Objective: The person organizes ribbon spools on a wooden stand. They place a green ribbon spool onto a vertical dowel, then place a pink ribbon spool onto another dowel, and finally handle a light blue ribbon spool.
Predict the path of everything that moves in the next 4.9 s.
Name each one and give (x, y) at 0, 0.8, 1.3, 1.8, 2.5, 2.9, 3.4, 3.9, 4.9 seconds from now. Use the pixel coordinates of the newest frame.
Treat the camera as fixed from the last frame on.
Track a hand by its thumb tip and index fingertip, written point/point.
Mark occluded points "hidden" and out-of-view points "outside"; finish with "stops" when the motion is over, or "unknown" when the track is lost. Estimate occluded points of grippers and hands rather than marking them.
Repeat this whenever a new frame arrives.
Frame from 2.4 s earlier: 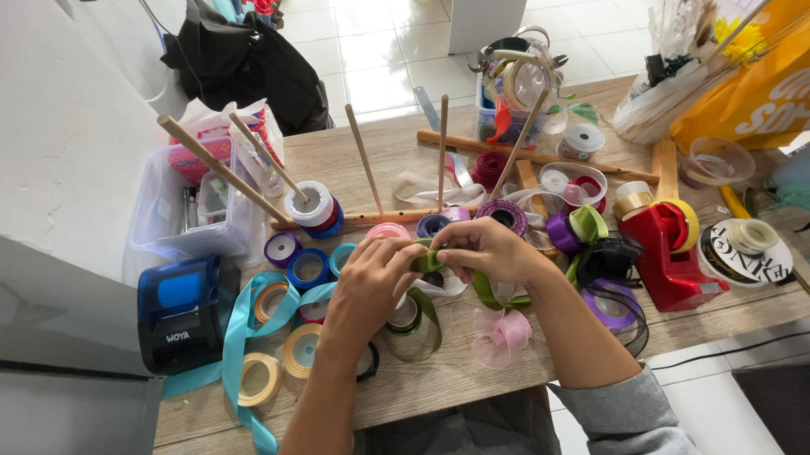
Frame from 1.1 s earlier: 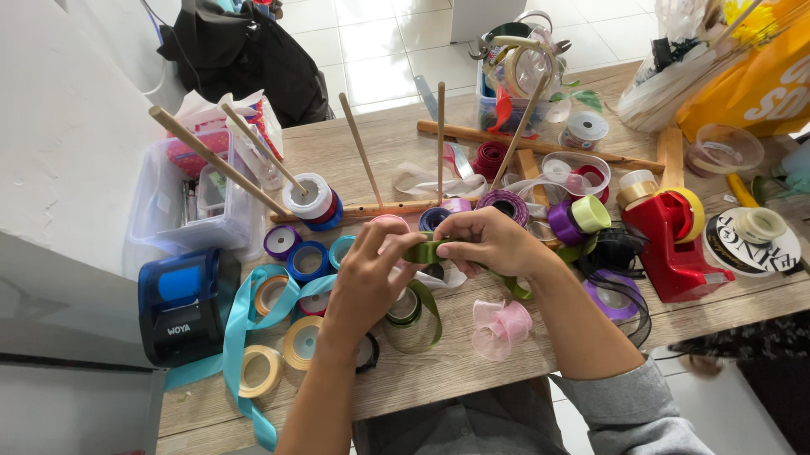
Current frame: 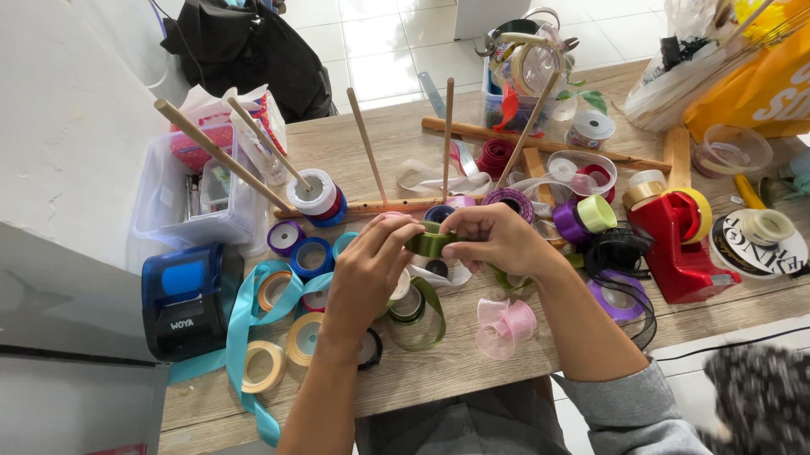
left hand: (413, 245)/(424, 227) (437, 255)/(437, 227) (422, 249)/(428, 227) (431, 260)/(432, 231) (426, 252)/(429, 233) (419, 252)/(424, 237) (429, 253)/(435, 234) (442, 256)/(438, 223) (424, 248)/(422, 229)
right hand: (444, 254)/(441, 243) (446, 252)/(440, 241) (444, 254)/(438, 240) (445, 251)/(440, 240) (452, 248)/(446, 239) (454, 243)/(442, 234) (448, 249)/(438, 238) (454, 241)/(445, 234) (462, 231)/(460, 228)

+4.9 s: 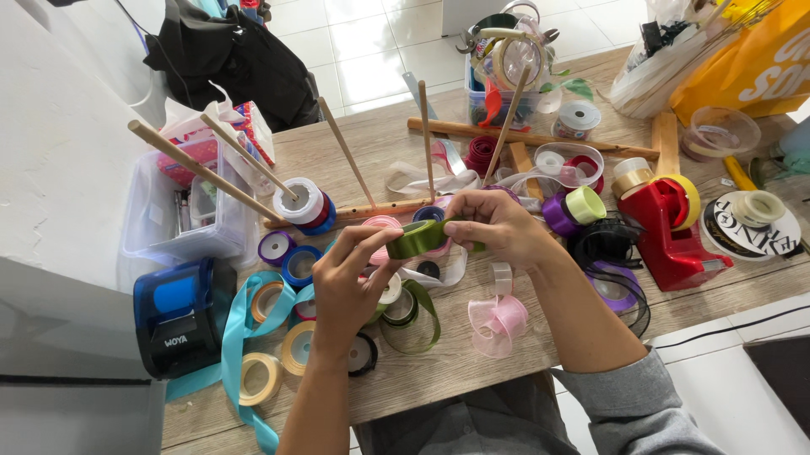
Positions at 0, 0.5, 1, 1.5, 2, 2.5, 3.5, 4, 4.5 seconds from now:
olive green ribbon spool: (416, 239) (426, 245) (425, 246) (432, 242) (428, 241) (430, 240) (424, 248) (467, 235) (612, 255)
left hand: (407, 251)/(403, 233) (412, 254)/(409, 233) (409, 256)/(415, 238) (419, 254)/(426, 234) (423, 255)/(423, 233) (427, 253)/(427, 232) (434, 251)/(424, 248) (475, 237)/(465, 240) (621, 263)/(607, 261)
right hand: (447, 231)/(445, 229) (451, 243)/(440, 235) (445, 248)/(437, 240) (444, 245)/(436, 238) (447, 244)/(434, 232) (440, 251)/(434, 238) (439, 251)/(427, 247) (495, 232)/(484, 206) (720, 255)/(724, 254)

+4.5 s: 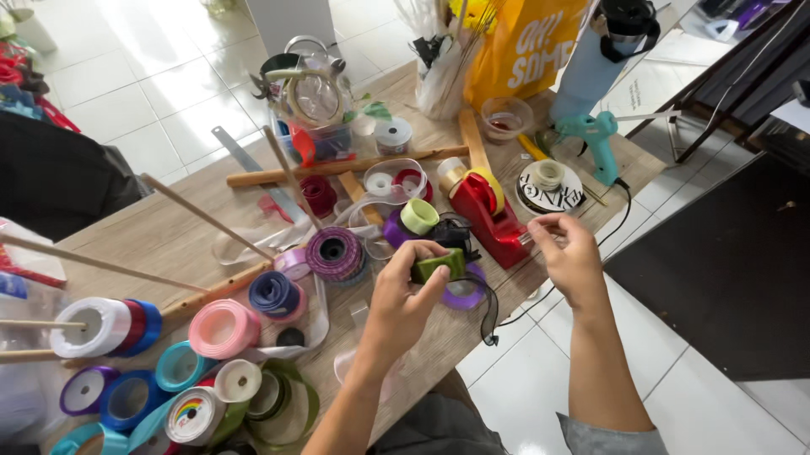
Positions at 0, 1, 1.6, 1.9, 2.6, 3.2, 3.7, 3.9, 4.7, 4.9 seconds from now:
olive green ribbon spool: (438, 265) (449, 287) (201, 327) (208, 337) (228, 334) (232, 338) (231, 341) (232, 341) stops
small piece of clear tape: (526, 238) (546, 241) (252, 299) (232, 320) (248, 337) hidden hidden hidden hidden hidden
left hand: (446, 270)/(436, 272) (454, 290)/(449, 292) (205, 331)/(199, 337) (212, 343)/(209, 340) (239, 333)/(233, 342) (248, 340)/(235, 350) (246, 346)/(233, 354) (247, 346)/(234, 354) (262, 346)/(241, 346) (260, 342)/(240, 345)
right hand: (531, 225)/(535, 222) (551, 243)/(551, 242) (260, 306)/(259, 304) (237, 314)/(239, 314) (259, 335)/(221, 294) (259, 344)/(250, 325) (260, 344)/(253, 330) (263, 344)/(259, 330) (260, 344)/(263, 326) (264, 342)/(267, 325)

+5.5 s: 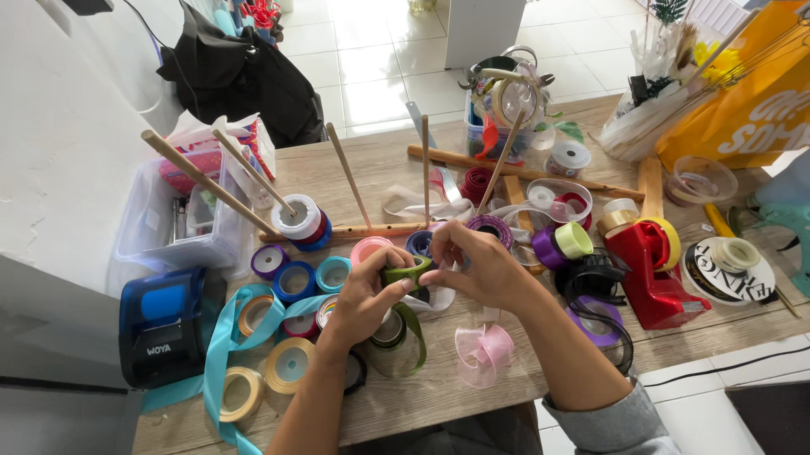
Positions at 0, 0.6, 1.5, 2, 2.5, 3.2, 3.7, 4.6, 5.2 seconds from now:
olive green ribbon spool: (408, 272) (392, 267) (346, 226) (197, 123) (264, 180) (290, 207) stops
pink ribbon spool: (371, 250) (371, 250) (371, 250) (371, 250) (371, 250) (371, 250) (378, 251) (401, 259) (419, 257)
left hand: (412, 281)/(401, 280) (397, 261)/(387, 264) (343, 262)/(315, 209) (183, 153)/(146, 101) (249, 183)/(236, 160) (275, 236)/(268, 219) (394, 276)/(383, 264) (373, 247)/(400, 244) (420, 273)/(415, 263)
right hand: (422, 275)/(437, 255) (409, 279)/(401, 248) (351, 265)/(351, 194) (200, 168)/(198, 79) (261, 208)/(267, 152) (338, 256)/(325, 230) (410, 266)/(402, 256) (413, 261)/(415, 223) (422, 267)/(421, 237)

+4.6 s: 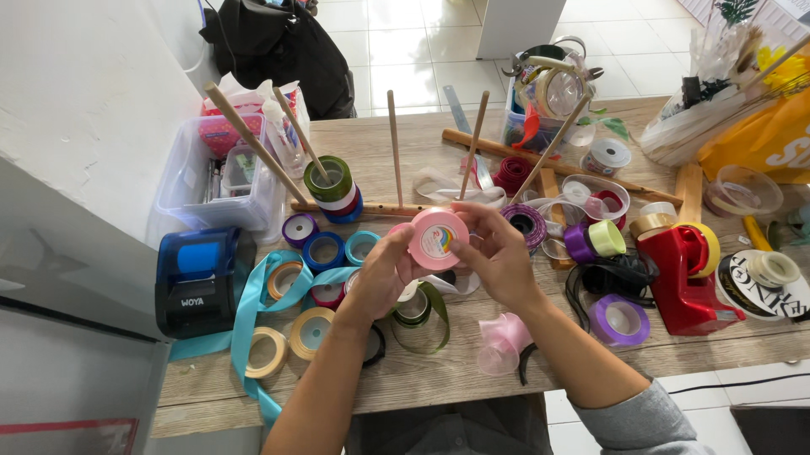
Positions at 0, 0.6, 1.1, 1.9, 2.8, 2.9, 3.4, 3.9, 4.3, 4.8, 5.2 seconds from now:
pink ribbon spool: (438, 239) (454, 239) (451, 241) (442, 245) (442, 250) (442, 244) (442, 237) stops
left hand: (410, 224)/(436, 224) (454, 255)/(448, 244) (450, 251)/(445, 241) (448, 247)/(436, 246) (450, 257)/(448, 253) (452, 251)/(448, 247) (451, 243)/(445, 243) (452, 245)/(445, 236) (455, 246)/(446, 238) (457, 249)/(452, 243) (453, 252)/(453, 242)
right hand: (450, 242)/(456, 203) (455, 250)/(457, 220) (463, 248)/(460, 223) (456, 245)/(451, 224) (453, 250)/(447, 231) (453, 242)/(456, 213) (449, 245)/(452, 238) (451, 243)/(452, 240) (450, 239)/(452, 235) (452, 238)/(454, 238) (461, 238)/(466, 238)

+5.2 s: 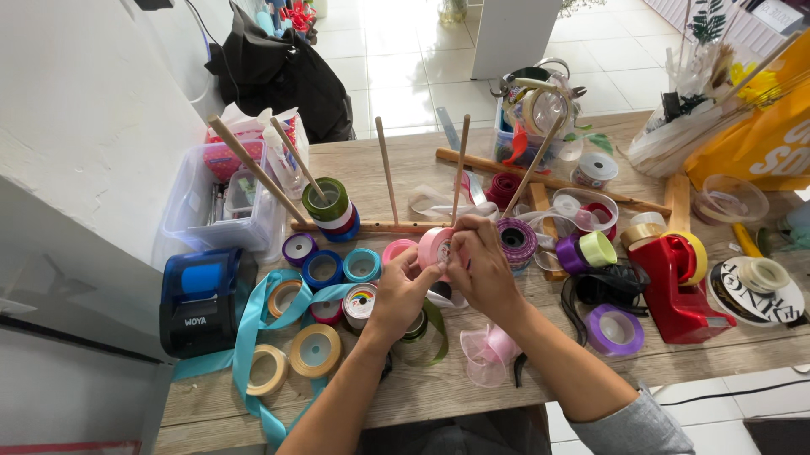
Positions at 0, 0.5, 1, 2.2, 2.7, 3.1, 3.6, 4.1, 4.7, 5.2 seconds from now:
pink ribbon spool: (437, 250) (422, 240) (415, 238) (414, 239) (414, 239) (414, 239) (414, 239) (414, 239) (421, 256) (290, 167)
left hand: (445, 266)/(445, 257) (423, 250)/(425, 240) (415, 246)/(418, 234) (411, 245)/(415, 234) (411, 246)/(415, 234) (410, 245)/(414, 234) (409, 245)/(412, 234) (408, 246)/(412, 237) (391, 277)/(397, 223) (275, 196)/(246, 150)
right hand: (452, 252)/(457, 253) (442, 263)/(445, 264) (467, 252)/(460, 265) (448, 256)/(444, 254) (453, 264)/(449, 263) (454, 267)/(458, 245) (464, 247)/(463, 246) (454, 250)/(447, 240) (435, 263)/(431, 241) (301, 207)/(300, 140)

